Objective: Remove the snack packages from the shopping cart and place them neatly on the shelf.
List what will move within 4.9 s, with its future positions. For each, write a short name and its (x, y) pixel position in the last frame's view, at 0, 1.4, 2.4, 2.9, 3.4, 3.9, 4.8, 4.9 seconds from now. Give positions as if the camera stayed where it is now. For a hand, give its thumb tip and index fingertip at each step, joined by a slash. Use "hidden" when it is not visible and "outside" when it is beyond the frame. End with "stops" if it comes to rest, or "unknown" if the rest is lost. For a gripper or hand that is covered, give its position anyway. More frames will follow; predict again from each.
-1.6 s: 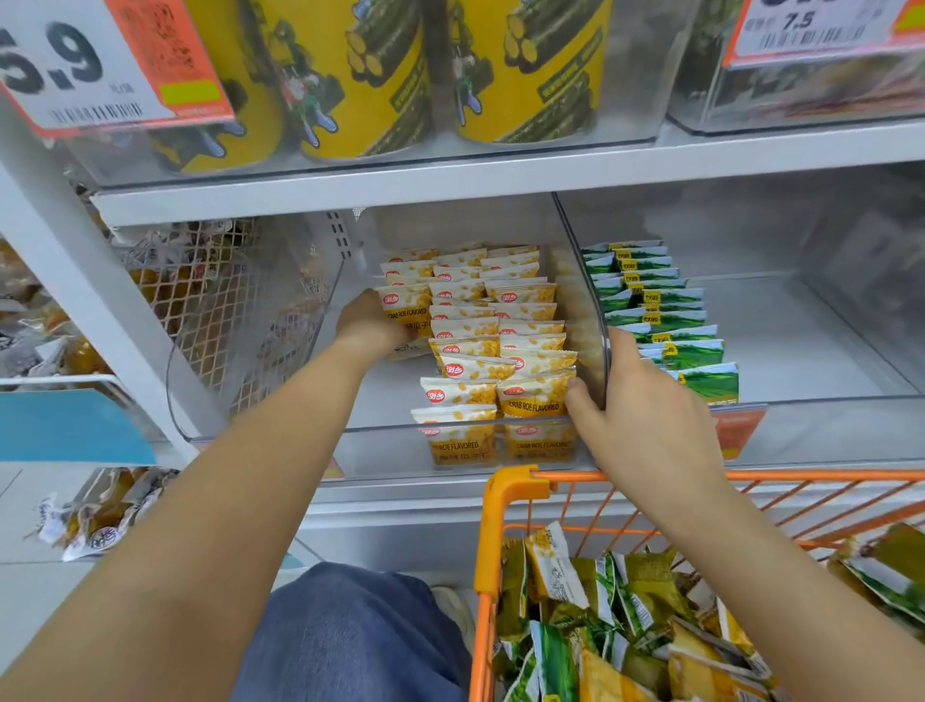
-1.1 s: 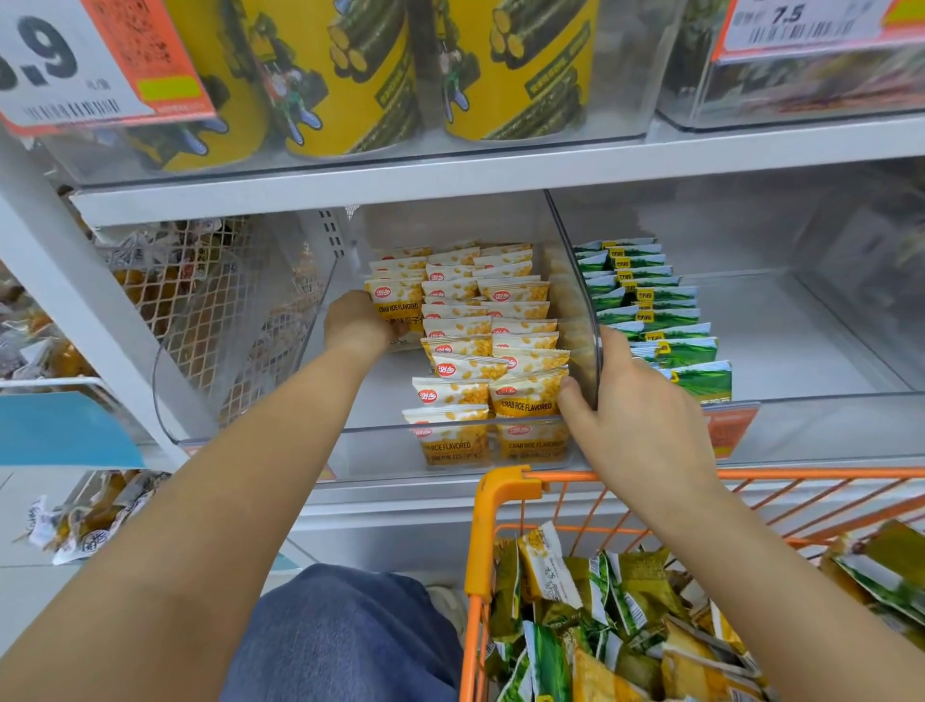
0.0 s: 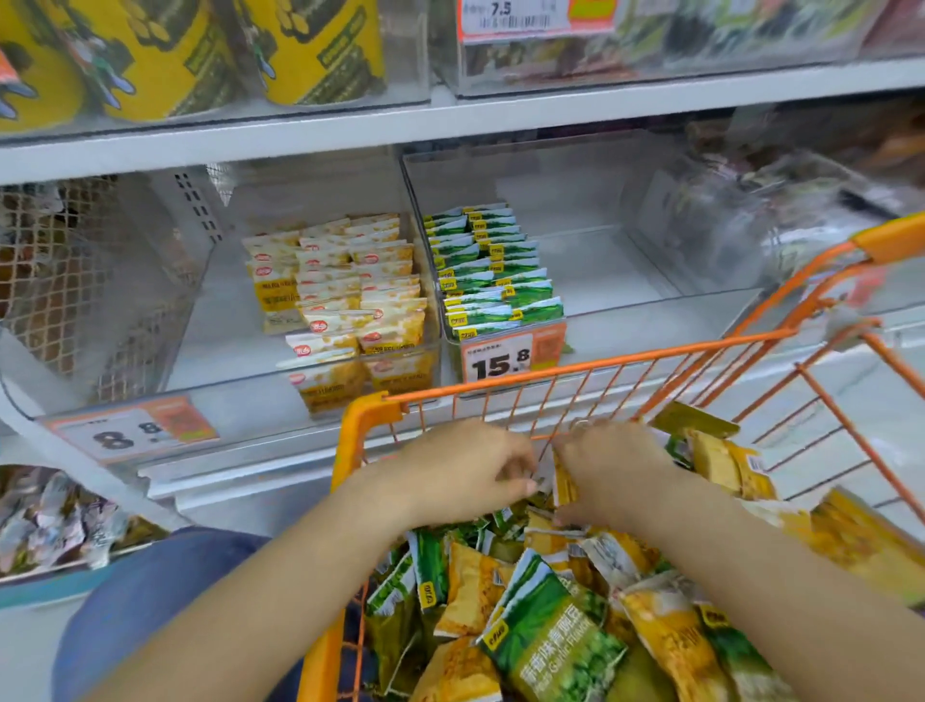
yellow and white snack packet: (564, 483) (228, 286) (275, 292) (261, 283) stops
yellow and white snack packet: (473, 588) (473, 588) (473, 588) (473, 588) (470, 576) (486, 434) (441, 386) (409, 370)
left hand: (536, 477)/(534, 466) (243, 306)/(227, 287) (292, 307)/(241, 280) (475, 456)/(487, 449) (464, 459)/(471, 450) (472, 414)/(475, 420) (409, 405)/(424, 384) (390, 385)/(406, 364)
right hand: (546, 507)/(563, 449) (419, 318)/(457, 343) (419, 314)/(446, 322) (464, 528)/(500, 524) (469, 580)/(492, 551) (497, 431)/(491, 386) (460, 390)/(458, 369) (430, 376)/(430, 357)

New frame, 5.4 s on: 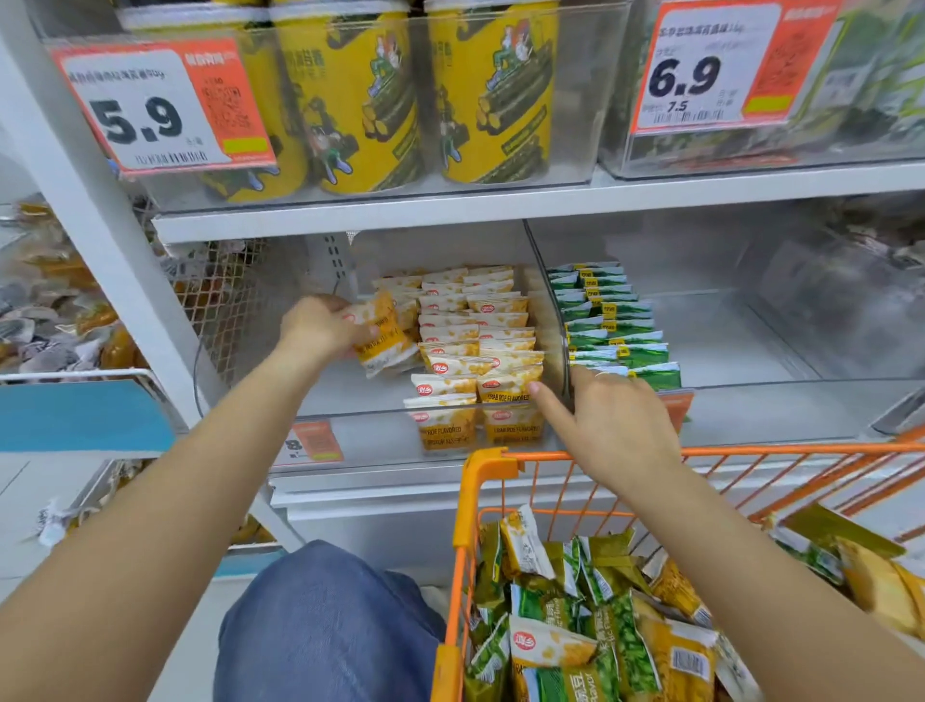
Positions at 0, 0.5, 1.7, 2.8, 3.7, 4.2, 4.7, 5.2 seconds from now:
yellow and white snack packet: (379, 331) (398, 340) (412, 341) (412, 341) (412, 341) (412, 341) (412, 341) hidden
yellow and white snack packet: hidden hidden (684, 583) (697, 474) (368, 302) (398, 355) (403, 349) (403, 349)
left hand: (382, 330)/(355, 317) (397, 338)/(383, 316) (622, 531)/(620, 537) (648, 420)/(655, 421) (381, 304)/(361, 299) (399, 356)/(374, 321) (401, 326)/(386, 298) (573, 547)/(579, 533)
right hand: (533, 381)/(575, 400) (535, 375)/(578, 394) (662, 568)/(683, 558) (706, 460)/(671, 417) (546, 359)/(586, 307) (546, 372)/(570, 378) (565, 358)/(564, 343) (555, 595)/(576, 600)

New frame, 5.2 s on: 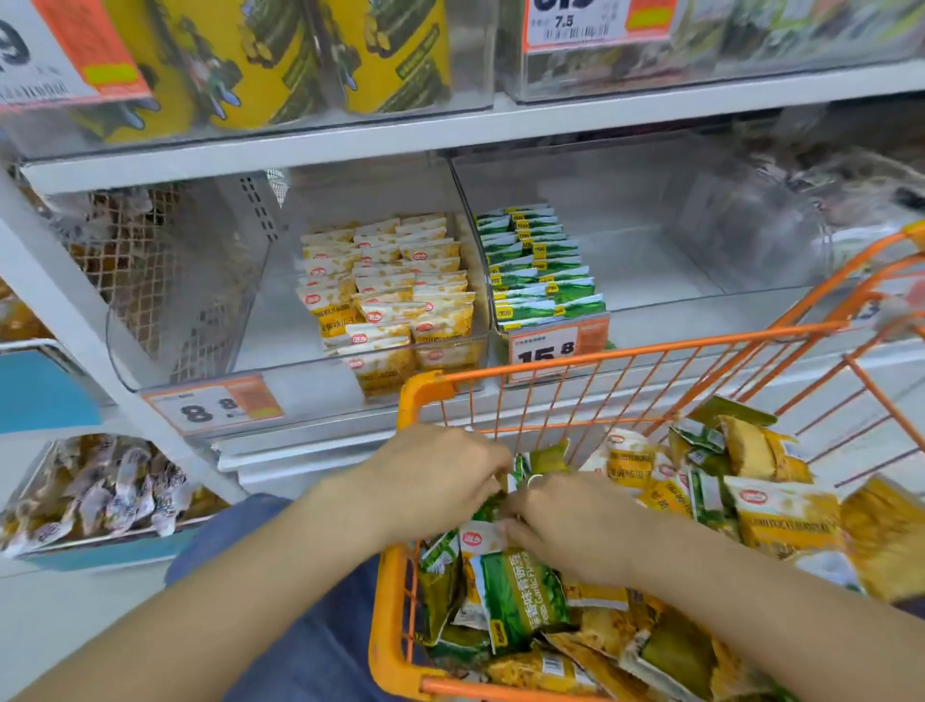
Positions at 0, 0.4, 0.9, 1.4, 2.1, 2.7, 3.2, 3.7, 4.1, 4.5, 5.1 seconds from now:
yellow and white snack packet: (483, 547) (493, 493) (490, 426) (289, 286) (337, 325) (335, 316) stops
yellow and white snack packet: (747, 449) (747, 449) (747, 449) (747, 449) (747, 449) (747, 449) (757, 481) (641, 437) (601, 400) (553, 314) (277, 301)
left hand: (505, 464)/(513, 453) (512, 391)/(524, 386) (502, 443)/(510, 414) (305, 297)/(298, 279) (346, 333)/(314, 309) (595, 402)/(596, 406) (582, 454)/(574, 449) (627, 406)/(624, 395) (614, 400)/(578, 371) (532, 326)/(538, 317) (287, 296)/(269, 296)
right hand: (493, 510)/(516, 514) (507, 454)/(512, 471) (514, 376)/(515, 387) (475, 341)/(505, 330) (477, 346)/(496, 322) (696, 422)/(703, 403) (719, 448)/(715, 429) (634, 416)/(643, 403) (602, 389)/(582, 359) (571, 350)/(562, 322) (479, 337)/(502, 316)

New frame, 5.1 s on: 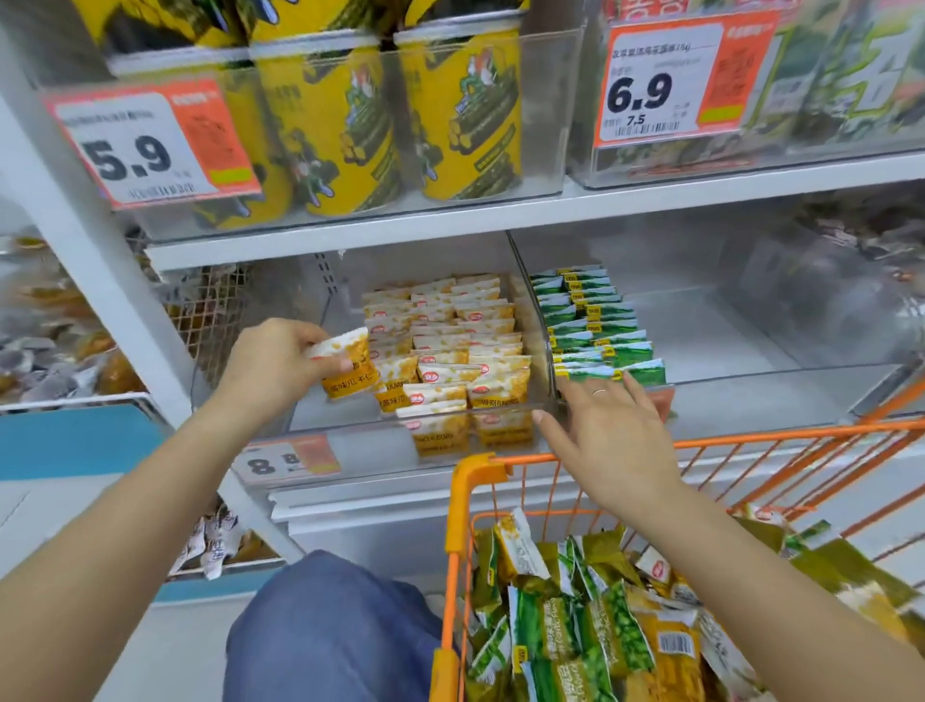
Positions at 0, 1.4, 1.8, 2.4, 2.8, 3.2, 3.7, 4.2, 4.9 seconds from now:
yellow and white snack packet: (344, 363) (387, 398) (387, 398) (387, 398) (387, 398) hidden hidden hidden hidden
yellow and white snack packet: (730, 659) (726, 650) (703, 557) (646, 456) (516, 435) (365, 377) (389, 404) (390, 413) (384, 410)
left hand: (352, 357)/(335, 356) (672, 529)/(668, 523) (645, 491)/(650, 496) (641, 437)/(624, 421) (528, 439)/(518, 425) (370, 374)/(360, 364) (392, 406)/(385, 373) (391, 408)/(394, 391) (387, 410)/(368, 396)
right hand: (540, 408)/(559, 382) (729, 651)/(680, 588) (680, 568)/(687, 539) (649, 509)/(653, 507) (542, 473)/(538, 439) (546, 439)/(570, 405) (547, 435)/(565, 397) stops

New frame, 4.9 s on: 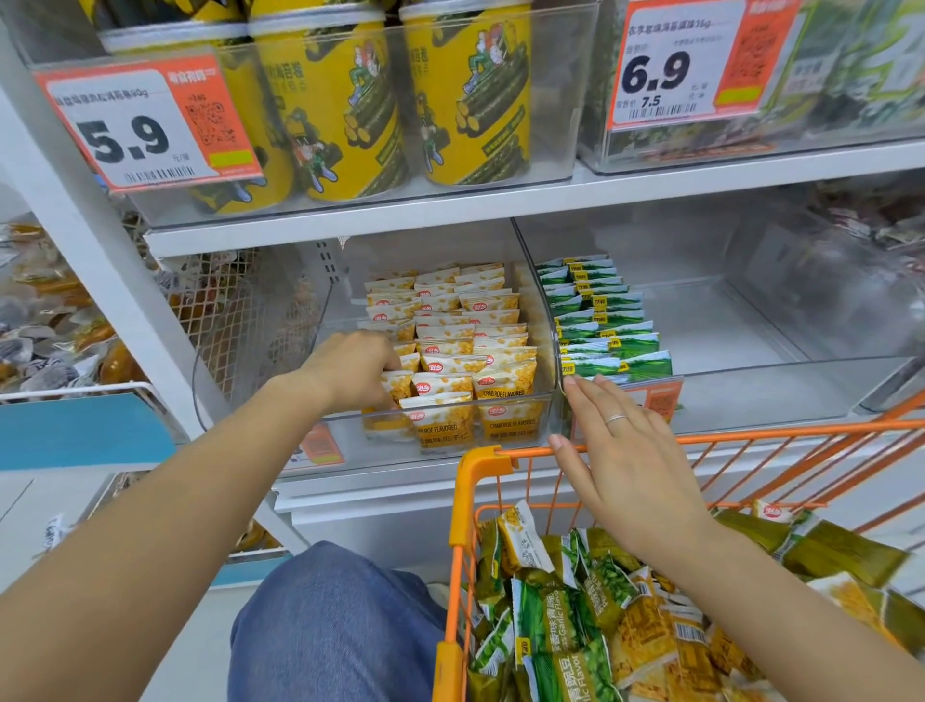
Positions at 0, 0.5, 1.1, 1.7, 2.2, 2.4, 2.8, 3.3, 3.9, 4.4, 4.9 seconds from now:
yellow and white snack packet: hidden hidden (645, 644) (633, 593) (617, 509) (600, 528) (488, 381) (386, 412) (384, 423) stops
yellow and white snack packet: (640, 637) (640, 637) (640, 637) (640, 637) (640, 637) (640, 637) (640, 637) (640, 637) (640, 637) (673, 652) (676, 632)
left hand: (391, 401)/(371, 387) (404, 397)/(387, 386) (611, 503)/(601, 506) (621, 481)/(619, 492) (636, 520)/(601, 509) (615, 538)/(564, 518) (495, 397)/(476, 382) (380, 413)/(354, 408) (398, 367)/(397, 366) (687, 637)/(676, 589) (658, 662)/(650, 612)
right hand: (553, 424)/(572, 390) (550, 431)/(567, 394) (694, 666)/(642, 595) (619, 552)/(627, 564) (613, 450)/(617, 452) (571, 469)/(578, 473) (594, 377)/(581, 376) (546, 406)/(562, 356) (558, 403)/(556, 353) (634, 388)/(612, 386) (664, 401)/(642, 400)

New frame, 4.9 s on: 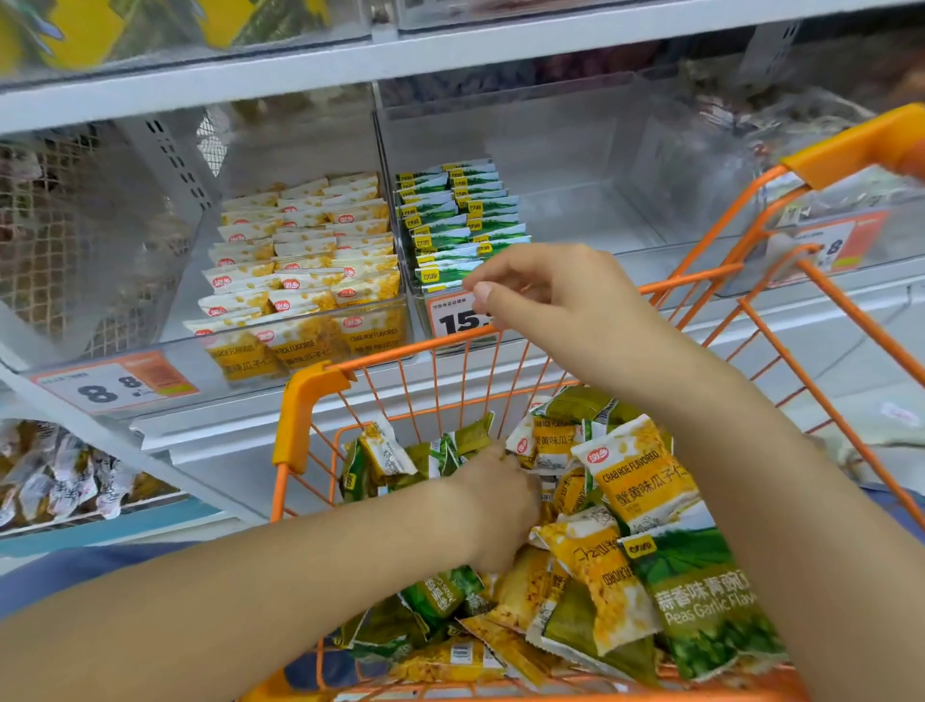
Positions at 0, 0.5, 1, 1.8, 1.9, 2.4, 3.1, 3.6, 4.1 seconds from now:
yellow and white snack packet: (538, 510) (482, 376) (378, 349) (124, 313) (140, 307) (192, 256) (213, 221) (188, 211) (188, 211)
left hand: (517, 536)/(518, 496) (456, 360)/(467, 380) (398, 361)/(398, 343) (147, 327)/(96, 325) (154, 316)/(131, 306) (188, 257)/(170, 249) (229, 238)/(219, 232) (284, 237)/(301, 232) (394, 450)/(406, 450)
right hand: (476, 285)/(459, 288) (486, 425)/(494, 402) (412, 358)/(413, 374) (377, 250)/(409, 207) (362, 233)/(400, 193) (387, 243)/(396, 194) (377, 247)/(393, 196) (374, 269)/(389, 209) (440, 380)/(435, 382)

